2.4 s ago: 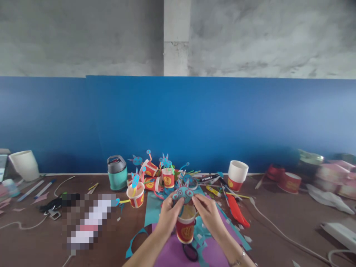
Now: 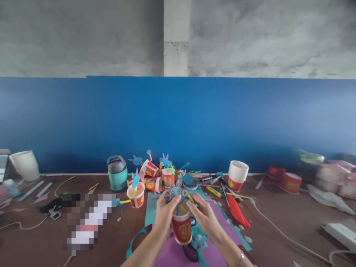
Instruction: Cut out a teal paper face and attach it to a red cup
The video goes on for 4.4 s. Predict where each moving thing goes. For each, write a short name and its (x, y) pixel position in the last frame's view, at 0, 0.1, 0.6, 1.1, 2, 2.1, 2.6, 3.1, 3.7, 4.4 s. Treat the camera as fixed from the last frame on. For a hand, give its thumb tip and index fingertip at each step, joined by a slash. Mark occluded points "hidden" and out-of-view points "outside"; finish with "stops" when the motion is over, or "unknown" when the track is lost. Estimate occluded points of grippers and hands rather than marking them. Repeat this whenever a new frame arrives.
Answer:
red paper cup with teal rabbit face and straw arms: (182, 225) (182, 225) (185, 214) (186, 218) (187, 213) stops
left hand: (181, 194)/(178, 191) (180, 194)/(178, 192) (178, 193)/(172, 182) (191, 207)/(193, 203) (180, 193)/(182, 188) (177, 191)/(180, 188) (176, 191)/(178, 187) (172, 190)/(171, 189) (173, 193)/(171, 187) unknown
right hand: (187, 202)/(183, 201) (185, 207)/(181, 200) (183, 217)/(180, 199) (182, 226)/(177, 206) (185, 213)/(181, 197) (184, 215)/(180, 199) (185, 212)/(181, 197) (184, 213)/(179, 203) (186, 209)/(181, 205) (186, 208)/(181, 201)

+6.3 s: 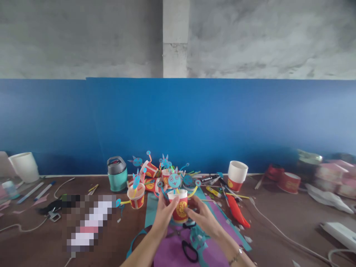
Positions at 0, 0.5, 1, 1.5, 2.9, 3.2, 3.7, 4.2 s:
red paper cup with teal rabbit face and straw arms: (179, 205) (192, 183) (188, 178) stops
plain red paper cup: hidden hidden hidden hidden hidden (165, 193) (162, 193) (172, 198)
black-handled scissors: (184, 243) (184, 243) (184, 243) (184, 243) (184, 243) (180, 233) (192, 217) (198, 222)
left hand: (178, 195)/(168, 182) (177, 199)/(175, 192) (176, 202)/(178, 198) (177, 202)/(177, 200) unknown
right hand: (184, 208)/(182, 198) (191, 189)/(193, 182) (186, 182)/(191, 179) (198, 184)/(199, 182) (185, 203)/(177, 200) (184, 230)/(179, 228) (192, 219)/(184, 204) (190, 213)/(182, 202)

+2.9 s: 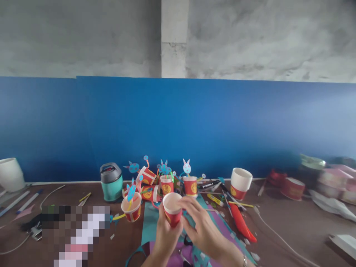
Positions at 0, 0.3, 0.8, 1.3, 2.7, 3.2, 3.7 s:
plain red paper cup: hidden (164, 204) (161, 203) (172, 209) (173, 209) (173, 209) (177, 211)
black-handled scissors: (184, 256) (180, 249) (194, 232) (202, 240) (200, 233) (200, 234) hidden
right hand: (187, 218)/(178, 215) (184, 245)/(179, 244) (194, 235)/(185, 217) (192, 231)/(183, 216) (190, 225)/(181, 229) (189, 227)/(181, 231) unknown

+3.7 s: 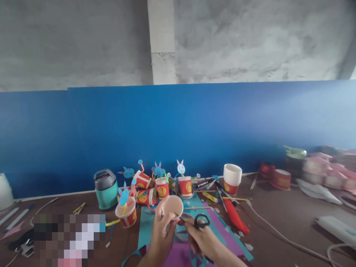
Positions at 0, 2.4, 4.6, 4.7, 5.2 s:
plain red paper cup: (172, 210) (170, 218) (169, 209) stops
left hand: (174, 219)/(178, 220) (170, 213)/(170, 200) (175, 216)/(175, 223) stops

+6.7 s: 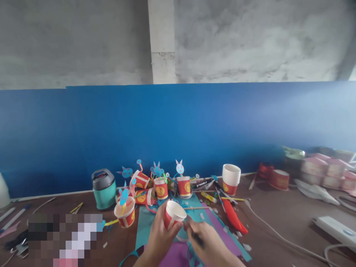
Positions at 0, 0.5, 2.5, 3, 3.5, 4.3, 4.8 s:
plain red paper cup: (174, 216) (163, 213) (172, 217) (176, 221) (171, 216) (168, 214) (167, 215)
black-handled scissors: (194, 235) (187, 250) hidden (190, 248) stops
thin wooden stick: (196, 208) (196, 208) (175, 232) (172, 214) (181, 207) (192, 198) (185, 202)
left hand: (178, 222)/(169, 202) (156, 206)/(162, 202) (178, 224)/(167, 205) (180, 229)/(174, 208) (168, 214)/(166, 200) (176, 225)/(172, 204) (178, 226)/(175, 209)
right hand: (185, 225)/(185, 235) (197, 242)/(182, 219) (178, 232)/(170, 223) (185, 194)/(187, 202) unknown

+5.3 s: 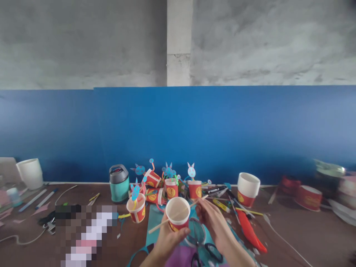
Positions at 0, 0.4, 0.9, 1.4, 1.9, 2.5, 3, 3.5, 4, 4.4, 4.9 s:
plain red paper cup: (178, 215) (178, 213) (182, 219) (179, 218) (178, 216) (180, 219) (181, 221) (181, 226) (181, 230) (180, 229) (181, 219)
thin wooden stick: (179, 214) (180, 211) (181, 218) (201, 217) (223, 215) (204, 211) (203, 211) (210, 219) (209, 217) (209, 218) (204, 214)
left hand: (188, 228)/(181, 205) (186, 221)/(178, 201) (190, 228)/(181, 205) (188, 228)/(173, 204) (185, 224)/(172, 204) (179, 219)/(179, 207) (182, 223)/(182, 208) (176, 209)/(190, 220) (177, 209)/(189, 218) (177, 208)/(189, 218) (179, 222)/(179, 204)

